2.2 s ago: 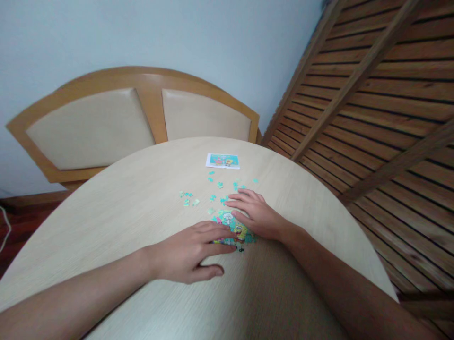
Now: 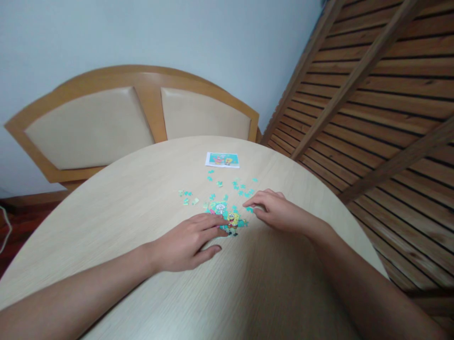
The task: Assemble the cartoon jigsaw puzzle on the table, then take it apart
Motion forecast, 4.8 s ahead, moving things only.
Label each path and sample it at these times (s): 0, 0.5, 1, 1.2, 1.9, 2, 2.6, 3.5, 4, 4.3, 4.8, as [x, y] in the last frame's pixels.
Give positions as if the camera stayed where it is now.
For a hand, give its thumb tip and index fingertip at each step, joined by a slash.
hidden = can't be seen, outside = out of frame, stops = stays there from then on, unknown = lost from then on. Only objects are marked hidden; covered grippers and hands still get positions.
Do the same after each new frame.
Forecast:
teal puzzle piece: [249, 210] [250, 218] [252, 224] [253, 229] [252, 232] [251, 233] [250, 233] [248, 233] [249, 239] [249, 239] [245, 211]
right hand: [254, 208]/[244, 208] [256, 219]/[258, 221] [258, 226]/[262, 229] [260, 231]/[263, 233] [262, 234]/[258, 234] [261, 234]/[257, 233] [248, 230]/[250, 231] [255, 235]/[249, 232] [259, 241]/[254, 239] [260, 241]/[251, 240] [248, 209]/[239, 209]

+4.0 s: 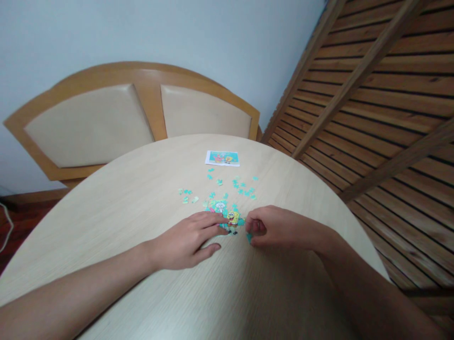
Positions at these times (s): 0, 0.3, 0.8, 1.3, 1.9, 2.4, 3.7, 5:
partly assembled cartoon jigsaw puzzle: [221, 217] [221, 217] [221, 217] [221, 217] [223, 220] [223, 224] [222, 226] [231, 229]
teal puzzle piece: [249, 237] [249, 237] [245, 210] [246, 212] [241, 210] [224, 216] [216, 217] [212, 216]
left hand: [218, 248]/[231, 237] [219, 248]/[231, 237] [218, 248]/[232, 237] [218, 248]/[231, 237] [219, 250]/[234, 240] [218, 222]/[219, 221] [214, 214]/[216, 220] [210, 212]/[214, 214]
right hand: [259, 240]/[254, 238] [260, 240]/[251, 238] [248, 208]/[240, 207] [247, 206]/[235, 201] [244, 205]/[235, 192] [226, 215]/[225, 196] [217, 224]/[214, 206] [226, 245]/[219, 223]

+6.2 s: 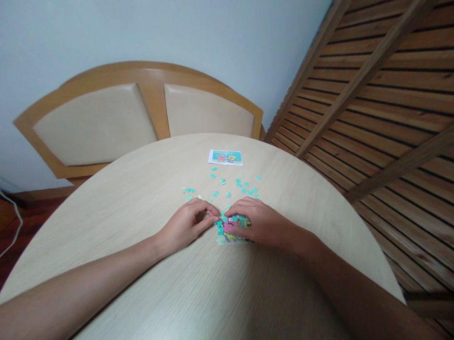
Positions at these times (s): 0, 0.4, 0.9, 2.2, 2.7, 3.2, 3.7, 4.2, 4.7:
partly assembled cartoon jigsaw puzzle: [235, 228] [235, 227] [234, 224] [222, 220] [222, 219] [223, 220] [229, 224] [237, 229] [242, 234]
teal puzzle piece: [220, 225] [225, 215] [234, 204] [251, 221] [249, 224] [251, 223] hidden hidden hidden
left hand: [217, 217]/[218, 218] [218, 214]/[217, 217] [223, 242]/[232, 238] [219, 232]/[220, 229] [219, 232]/[220, 229] [220, 233]/[221, 229] [222, 242]/[230, 234] [223, 247]/[235, 242] [223, 243]/[236, 240]
right hand: [226, 231]/[223, 221] [229, 218]/[221, 210] [236, 203]/[236, 202] [256, 221]/[253, 222] [254, 221]/[255, 225] [262, 203]/[262, 206] [257, 198]/[257, 195] [247, 196]/[246, 193] [235, 208]/[229, 199]

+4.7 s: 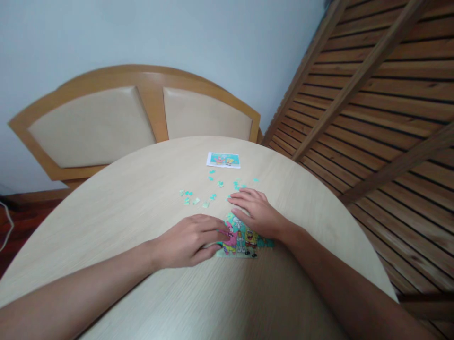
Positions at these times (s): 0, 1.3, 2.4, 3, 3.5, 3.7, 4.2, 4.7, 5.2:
partly assembled cartoon jigsaw puzzle: [239, 237] [236, 234] [225, 224] [218, 219] stops
pale green puzzle piece: [206, 205] [206, 212] [242, 218] [248, 232] [247, 232] [247, 231] [250, 244] stops
left hand: [221, 246]/[233, 242] [205, 214]/[210, 209] [227, 254]/[238, 234] [221, 242]/[231, 228] [221, 242]/[231, 228] [221, 243]/[231, 227] [201, 206]/[205, 200] [189, 195]/[194, 192] [195, 197]/[200, 196]
right hand: [232, 210]/[227, 202] [240, 247]/[231, 208] [240, 213]/[240, 216] [246, 228]/[248, 230] [248, 229]/[249, 230] [250, 228]/[249, 231] [246, 213]/[245, 220] [235, 218]/[228, 215] [240, 206]/[231, 208]

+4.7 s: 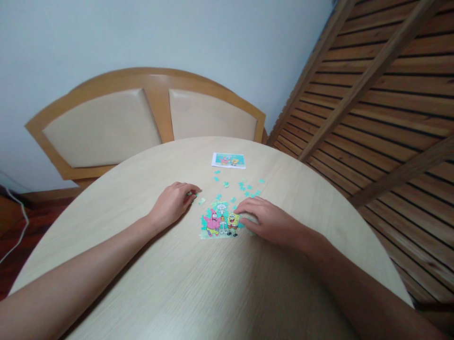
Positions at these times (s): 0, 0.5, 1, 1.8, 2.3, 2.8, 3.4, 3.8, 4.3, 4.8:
partly assembled cartoon jigsaw puzzle: [222, 220] [221, 220] [221, 220] [223, 222] [227, 226] stops
teal puzzle piece: hidden hidden [223, 219] [246, 212] [250, 219] [250, 222] [249, 225] stops
left hand: [195, 195]/[200, 193] [201, 197]/[206, 196] [225, 219]/[223, 214] [224, 258]/[240, 241] [221, 263]/[242, 249] [221, 263]/[241, 249] [220, 264]/[241, 250] [221, 264]/[242, 250] stops
right hand: [241, 219]/[233, 216] [246, 207]/[236, 209] [226, 222]/[223, 223] [250, 215]/[249, 213] [256, 219]/[258, 224] [254, 221]/[252, 221] [252, 222]/[244, 223] [249, 222]/[243, 221] [259, 197]/[253, 194] [260, 194]/[251, 187]

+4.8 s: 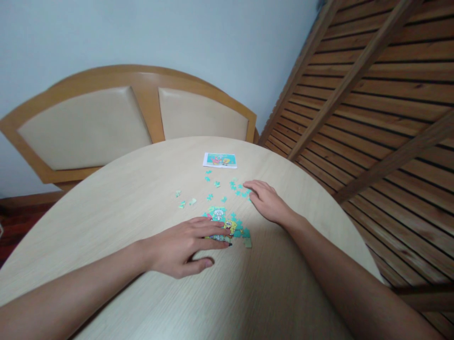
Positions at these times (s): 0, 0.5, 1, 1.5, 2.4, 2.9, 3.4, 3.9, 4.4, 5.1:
teal puzzle piece: [239, 194] [237, 199] [240, 204] [240, 204] [235, 207] [228, 214] [227, 216] stops
right hand: [250, 192]/[242, 186] [238, 201]/[235, 197] [241, 207]/[239, 201] [242, 208]/[240, 203] [238, 208]/[234, 204] [230, 211]/[225, 214] [228, 214]/[225, 216] [227, 216]/[226, 217] [229, 214]/[227, 217] [252, 194]/[250, 194]

